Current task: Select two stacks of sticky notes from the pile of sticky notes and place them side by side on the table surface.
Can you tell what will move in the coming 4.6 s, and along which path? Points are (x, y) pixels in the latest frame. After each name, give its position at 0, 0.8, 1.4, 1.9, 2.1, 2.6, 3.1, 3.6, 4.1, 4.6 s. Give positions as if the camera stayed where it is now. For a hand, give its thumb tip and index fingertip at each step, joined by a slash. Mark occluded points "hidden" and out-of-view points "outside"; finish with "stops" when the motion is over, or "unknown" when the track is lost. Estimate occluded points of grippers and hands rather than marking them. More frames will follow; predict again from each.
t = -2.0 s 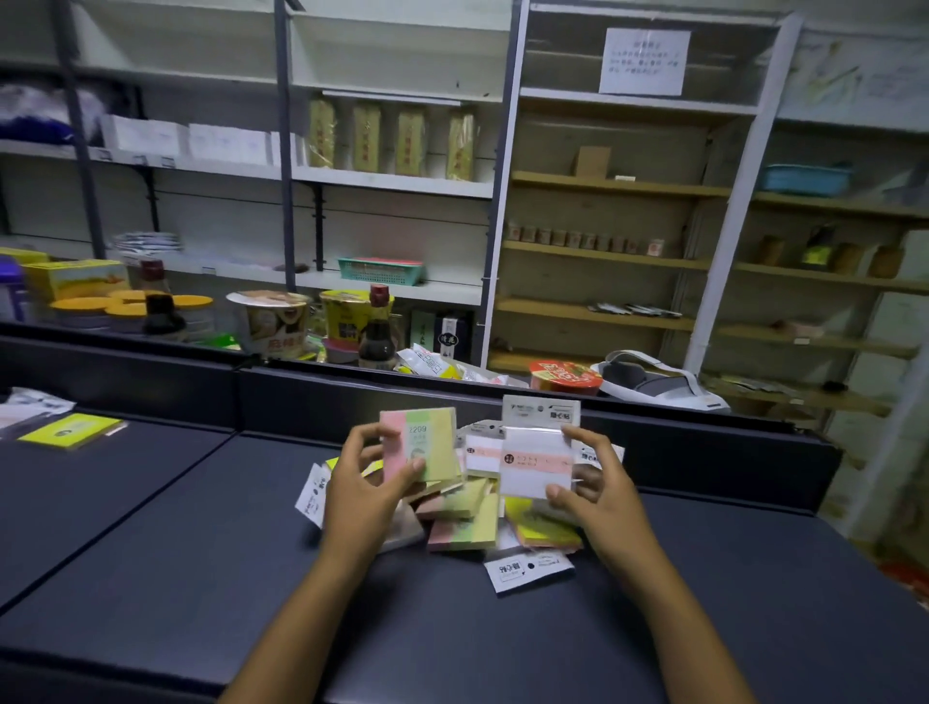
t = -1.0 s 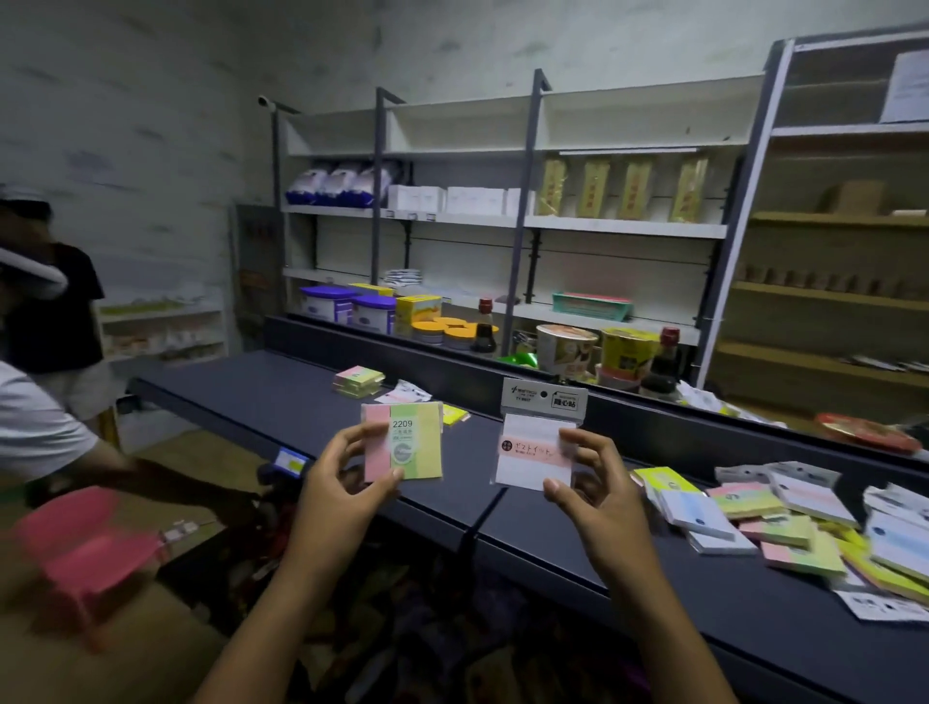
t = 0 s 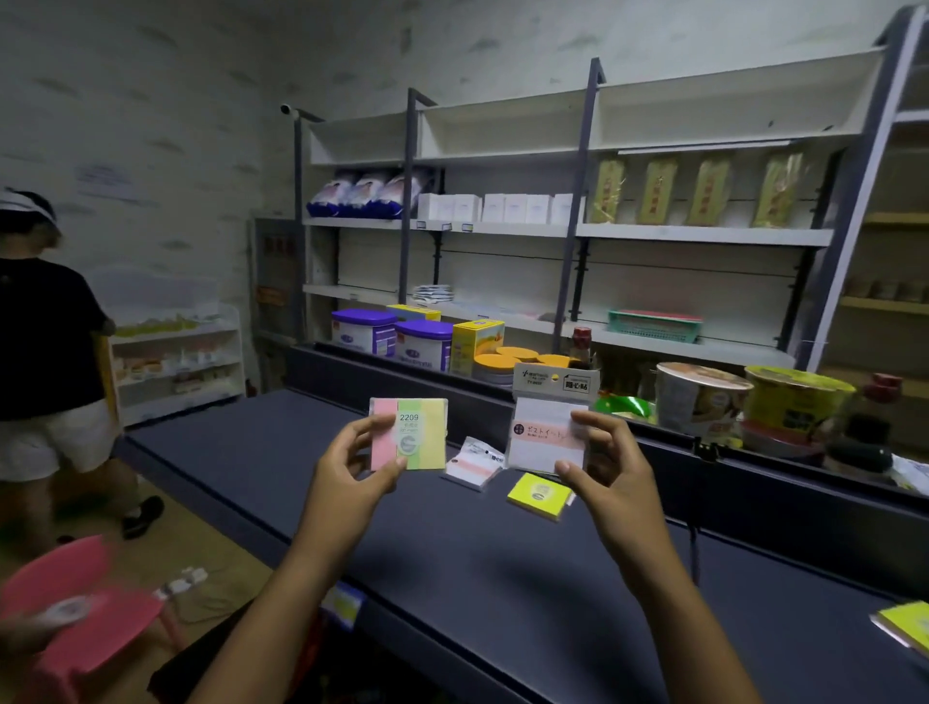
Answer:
pink, green and yellow striped sticky note pad: (408, 434) (420, 419) (421, 430) (432, 427) (429, 428) (429, 428) (416, 425) stops
white sticky note pack with pink band: (549, 427) (487, 381) (493, 403) (480, 445) (475, 451) stops
left hand: (402, 460)/(394, 420) (402, 421)/(409, 403) (405, 424)/(416, 415) (428, 412)/(427, 399) (419, 413)/(418, 404) (417, 419)/(417, 409) (455, 457)/(457, 448) (728, 674)/(717, 640) outside outside
right hand: (557, 465)/(571, 418) (481, 401)/(493, 372) (486, 423)/(496, 392) (476, 455)/(485, 437) (468, 458)/(482, 445) (467, 460)/(478, 453) (558, 509)/(578, 489) outside outside outside

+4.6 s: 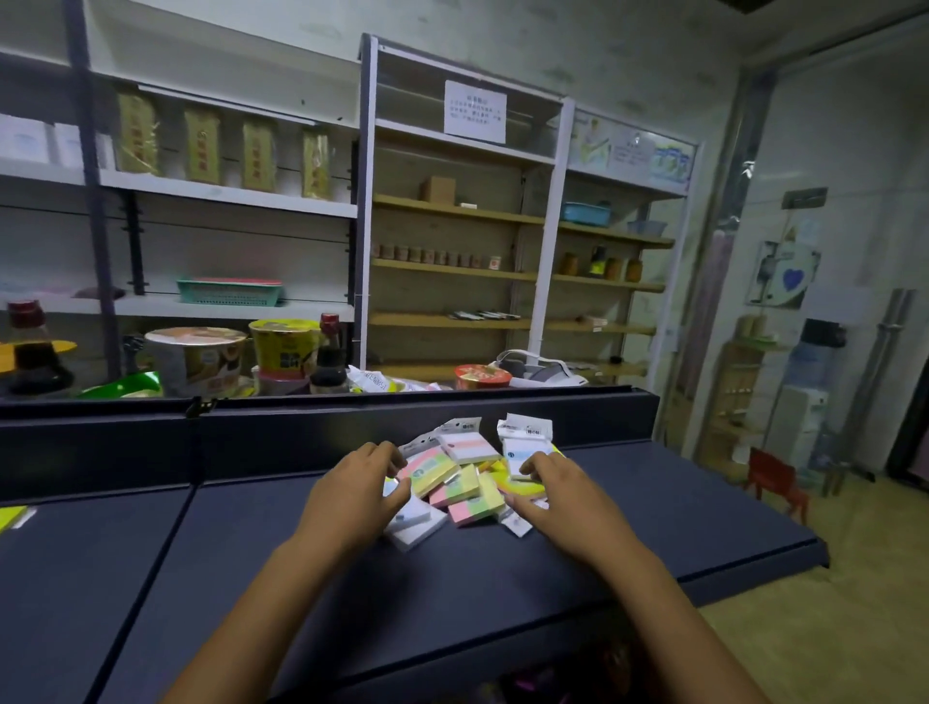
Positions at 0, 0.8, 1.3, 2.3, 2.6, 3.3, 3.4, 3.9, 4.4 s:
pink, green and yellow striped sticky note pad: (425, 469) (431, 466) (430, 439) (397, 400) (395, 403) (272, 491) (222, 537) outside outside
white sticky note pack with pink band: (466, 443) (466, 443) (466, 443) (462, 444) (459, 435) (409, 461) (383, 482) (146, 625) outside
left hand: (409, 472)/(406, 460) (423, 466)/(409, 464) (421, 438)/(417, 432) (386, 410)/(380, 407) (385, 414)/(376, 412) (250, 533)/(231, 506) (188, 589)/(163, 556) unknown
right hand: (506, 491)/(521, 473) (484, 420)/(488, 411) (478, 410)/(479, 403) (467, 441)/(474, 422) (464, 443)/(470, 416) (441, 495)/(440, 452) (415, 526)/(419, 476) outside/(172, 643) outside

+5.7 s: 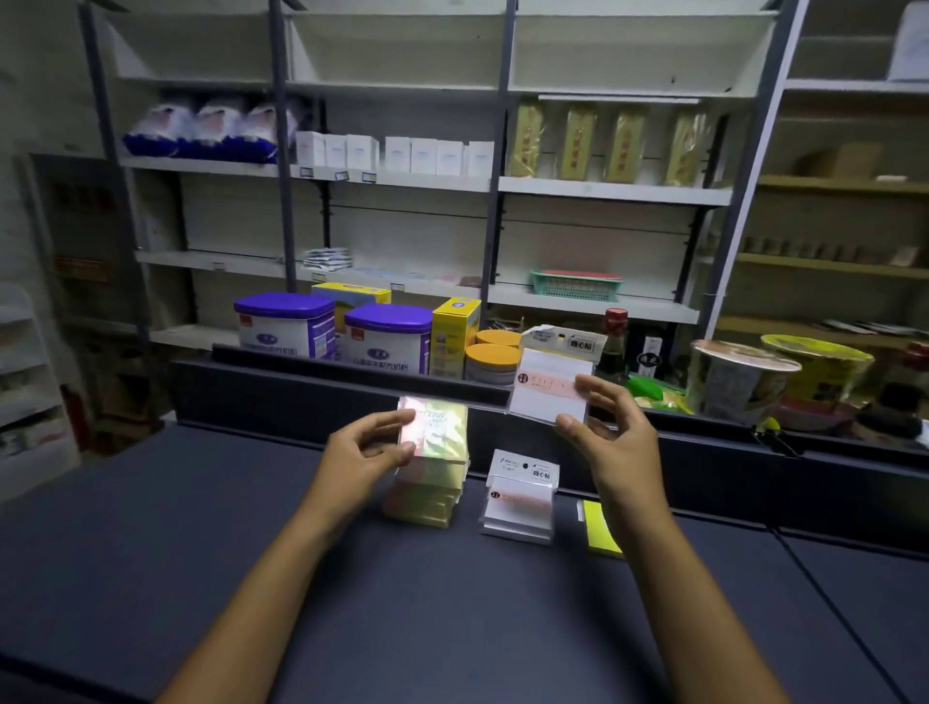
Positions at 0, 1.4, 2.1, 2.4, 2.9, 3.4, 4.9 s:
pink, green and yellow striped sticky note pad: (433, 430) (442, 459) (458, 458) (434, 457) stops
white sticky note pack with pink band: (553, 379) (523, 469) (529, 488) stops
left hand: (414, 449)/(415, 415) (423, 433)/(420, 417) (456, 456)/(461, 444) (557, 479)/(553, 458) outside outside outside
right hand: (560, 420)/(577, 380) (528, 491)/(538, 463) (551, 511)/(559, 490) (685, 548)/(697, 502) outside outside outside

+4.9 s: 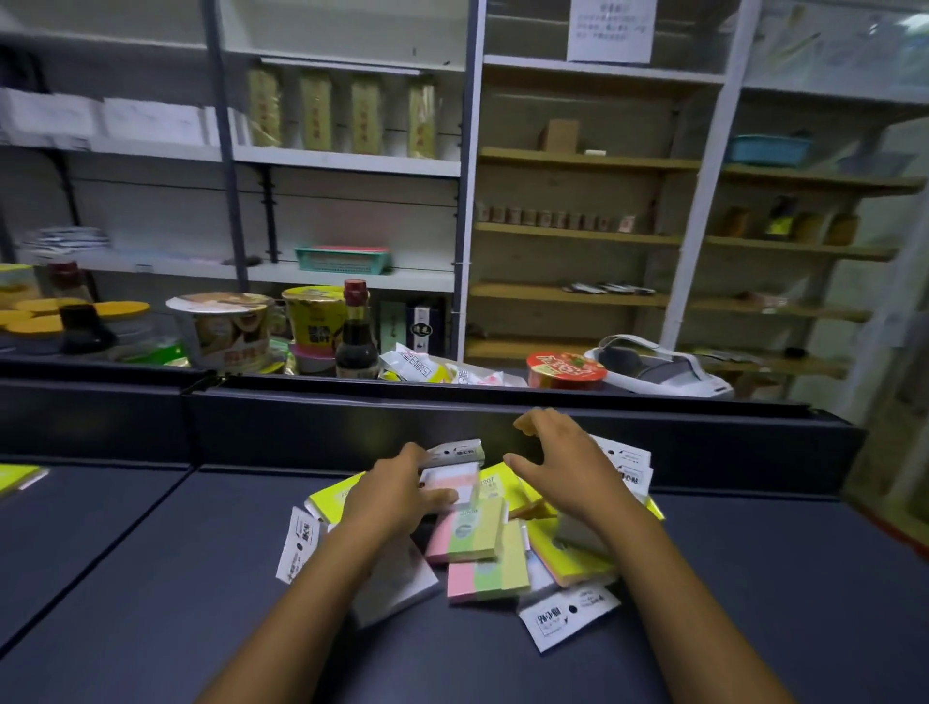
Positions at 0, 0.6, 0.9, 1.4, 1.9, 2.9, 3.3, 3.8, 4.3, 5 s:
white sticky note pack with pink band: (451, 478) (440, 452) (423, 415) (414, 405) (400, 395) (107, 489) outside outside outside outside
yellow sticky note pad: (501, 483) (501, 483) (487, 485) (490, 484) (488, 479) (273, 526) outside outside outside outside
left hand: (457, 495)/(426, 463) (408, 453)/(414, 430) (399, 430)/(399, 410) (392, 424)/(388, 403) (381, 418)/(373, 396) outside outside unknown
right hand: (505, 452)/(517, 424) (513, 452)/(516, 438) (503, 471)/(514, 449) (499, 484)/(510, 456) (495, 489)/(511, 445) (316, 567)/(333, 475) outside outside outside outside

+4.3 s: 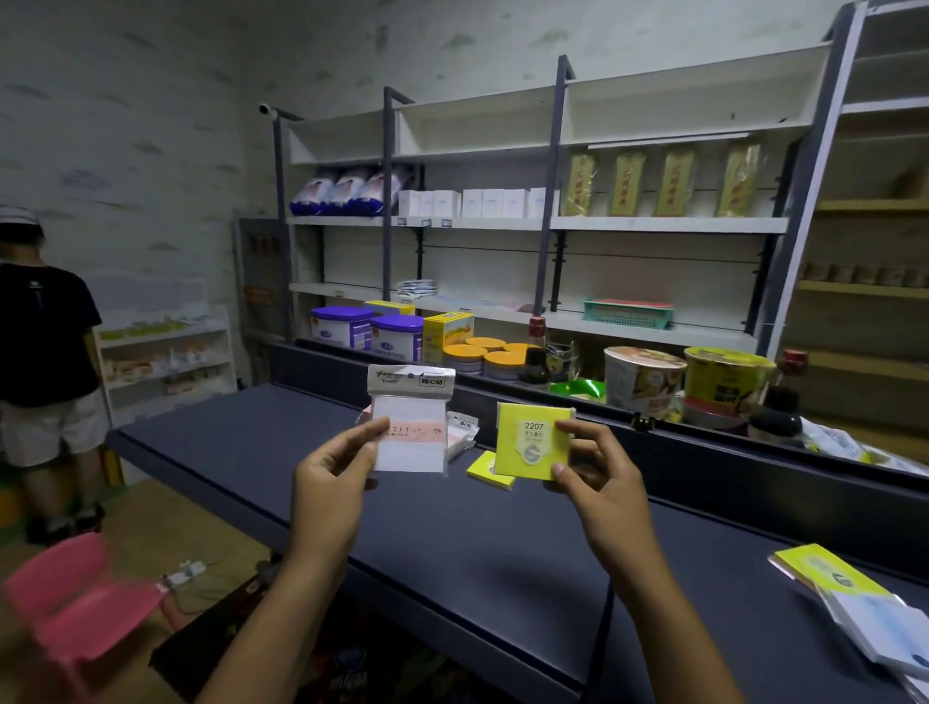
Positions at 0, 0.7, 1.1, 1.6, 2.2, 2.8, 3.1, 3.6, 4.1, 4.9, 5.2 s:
white sticky note pack with pink band: (409, 424) (447, 408) (457, 427) (461, 436) (463, 437) (464, 436) (443, 424) stops
yellow sticky note pad: (533, 441) (492, 390) (497, 395) (504, 412) (496, 448) (501, 465) stops
left hand: (371, 441)/(383, 419) (410, 402)/(419, 389) (418, 409)/(429, 403) (418, 422)/(431, 417) (433, 406)/(438, 401) (430, 410)/(439, 406) (455, 418)/(461, 409) (596, 471)/(597, 460) outside outside outside
right hand: (554, 463)/(554, 426) (501, 404)/(502, 377) (503, 407)/(505, 382) (508, 423)/(508, 398) (498, 451)/(500, 433) (505, 464)/(504, 453) (528, 474)/(538, 455) (703, 569)/(744, 554) outside outside outside

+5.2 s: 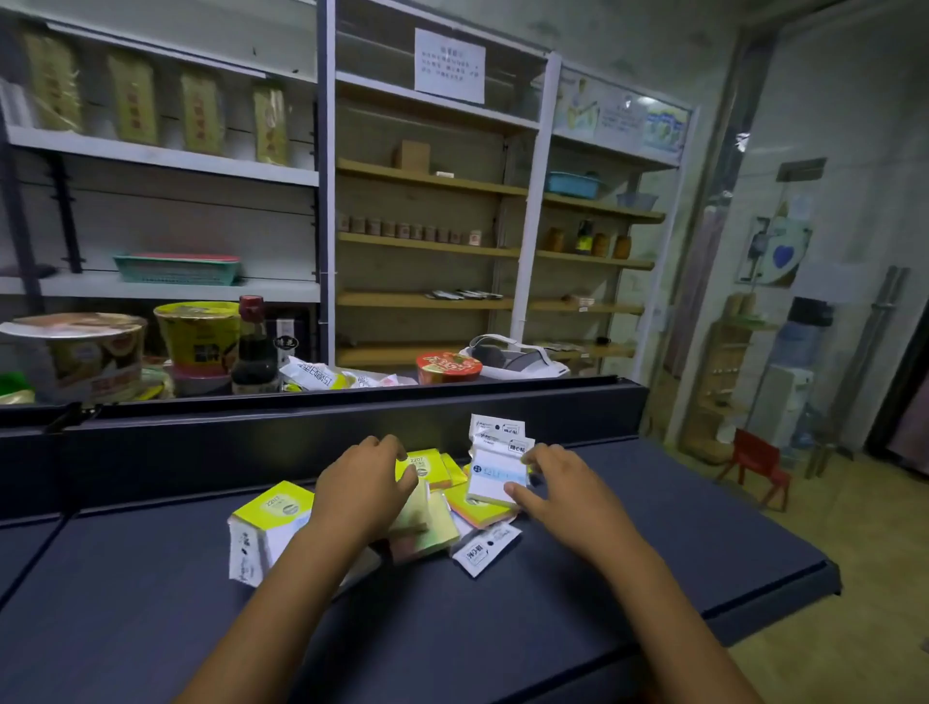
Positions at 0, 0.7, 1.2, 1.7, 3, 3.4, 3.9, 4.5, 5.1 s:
yellow sticky note pad: (424, 466) (418, 467) (420, 425) (426, 411) (395, 440) (244, 556) hidden hidden outside
white sticky note pack with blue band: (498, 472) (498, 472) (498, 472) (493, 476) (502, 432) (426, 486) outside outside outside
left hand: (414, 457)/(404, 448) (430, 465)/(391, 451) (425, 424)/(412, 406) (427, 413)/(418, 404) (399, 445)/(351, 434) (224, 584)/(220, 580) unknown
right hand: (508, 482)/(522, 462) (511, 428)/(513, 418) (523, 427)/(525, 418) (505, 483)/(507, 448) (507, 462)/(527, 397) (436, 552)/(464, 467) outside outside outside

